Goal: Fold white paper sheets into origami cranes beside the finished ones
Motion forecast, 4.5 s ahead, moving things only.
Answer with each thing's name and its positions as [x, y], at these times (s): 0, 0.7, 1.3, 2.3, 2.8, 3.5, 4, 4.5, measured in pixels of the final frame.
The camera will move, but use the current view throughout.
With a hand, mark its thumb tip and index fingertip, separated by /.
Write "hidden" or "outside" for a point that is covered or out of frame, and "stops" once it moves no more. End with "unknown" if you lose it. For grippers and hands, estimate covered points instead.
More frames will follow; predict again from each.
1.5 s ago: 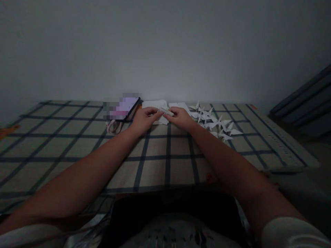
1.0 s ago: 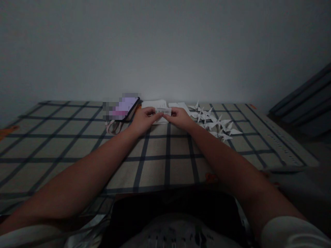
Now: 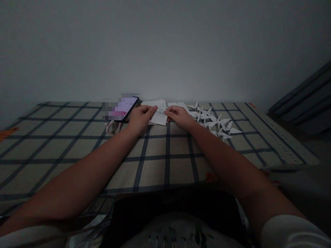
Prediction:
partly folded white origami paper: [159, 116] [162, 116] [162, 117] [162, 117] [162, 113] [163, 110] [162, 110] [162, 114]
left hand: [157, 107]/[156, 112] [163, 114]/[161, 118] [162, 113]/[160, 117] [163, 114]/[160, 116] [161, 116]/[162, 113] [162, 117]/[163, 113] [162, 117]/[160, 102] [162, 112]/[161, 113]
right hand: [163, 112]/[166, 116] [163, 112]/[165, 114] [163, 113]/[165, 115] [164, 113]/[168, 115] [165, 109]/[170, 111] [167, 106]/[171, 110] [165, 109]/[168, 112] [163, 116]/[163, 113]

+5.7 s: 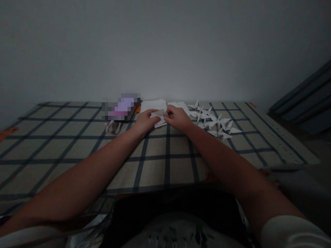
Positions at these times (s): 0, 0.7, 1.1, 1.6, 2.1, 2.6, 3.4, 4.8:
right hand: [164, 117]/[167, 117] [162, 120]/[159, 112] [161, 119]/[160, 115] [161, 119]/[160, 114] [163, 113]/[161, 114] [162, 114]/[160, 112] [163, 115]/[159, 110] [162, 113]/[163, 115]

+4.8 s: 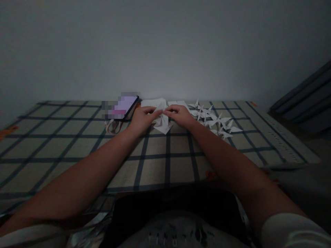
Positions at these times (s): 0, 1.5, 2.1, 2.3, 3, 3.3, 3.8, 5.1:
partly folded white origami paper: [163, 121] [163, 124] [163, 124] [162, 124] [162, 118] [162, 113] stops
left hand: [163, 111]/[160, 115] [162, 111]/[158, 118] [162, 110]/[160, 116] [161, 109]/[160, 115] [160, 106]/[161, 107] [162, 110]/[162, 106] [156, 102]/[162, 107] [158, 105]/[162, 110]

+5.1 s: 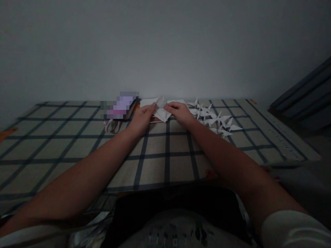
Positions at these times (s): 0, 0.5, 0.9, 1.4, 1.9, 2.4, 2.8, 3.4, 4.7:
partly folded white origami paper: [162, 110] [162, 112] [162, 114] [162, 118] stops
left hand: [157, 104]/[161, 109] [160, 107]/[161, 109] [162, 109]/[159, 112] [164, 112]/[160, 115] [165, 113]/[161, 117] [165, 114]/[161, 116] [165, 114]/[161, 117] [165, 115]/[161, 117] [165, 113]/[164, 120]

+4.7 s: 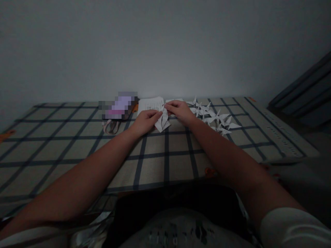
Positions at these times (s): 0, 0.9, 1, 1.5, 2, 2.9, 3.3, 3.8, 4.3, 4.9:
partly folded white origami paper: [162, 119] [164, 121] [164, 121] [163, 117] [160, 111] [161, 111] [162, 113] [162, 112] [163, 110] [165, 108]
left hand: [164, 113]/[163, 119] [165, 116]/[164, 122] [165, 116]/[164, 122] [164, 113]/[163, 118] [159, 107]/[159, 110] [161, 110]/[158, 109] [161, 112]/[158, 103] [163, 112]/[158, 101] [165, 115]/[159, 102] [168, 117]/[161, 101]

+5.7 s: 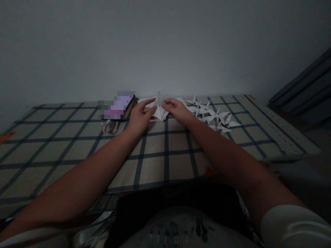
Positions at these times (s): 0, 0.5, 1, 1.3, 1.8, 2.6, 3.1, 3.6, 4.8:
partly folded white origami paper: [160, 109] [159, 109] [159, 111] [159, 112] [159, 114] [156, 116] [158, 113] [155, 111] [154, 105]
left hand: [158, 108]/[156, 100] [157, 107]/[155, 102] [158, 110]/[153, 100] [159, 110]/[154, 102] [161, 110]/[156, 114] [148, 97]/[147, 106] [159, 107]/[151, 117] [152, 102]/[147, 112] [139, 98]/[143, 102]
right hand: [159, 105]/[162, 105] [160, 107]/[162, 108] [160, 109]/[162, 113] [159, 111]/[162, 113] [156, 116]/[165, 119] [155, 120]/[167, 120] [154, 118]/[162, 121] [155, 120]/[161, 122] [162, 101]/[165, 106]

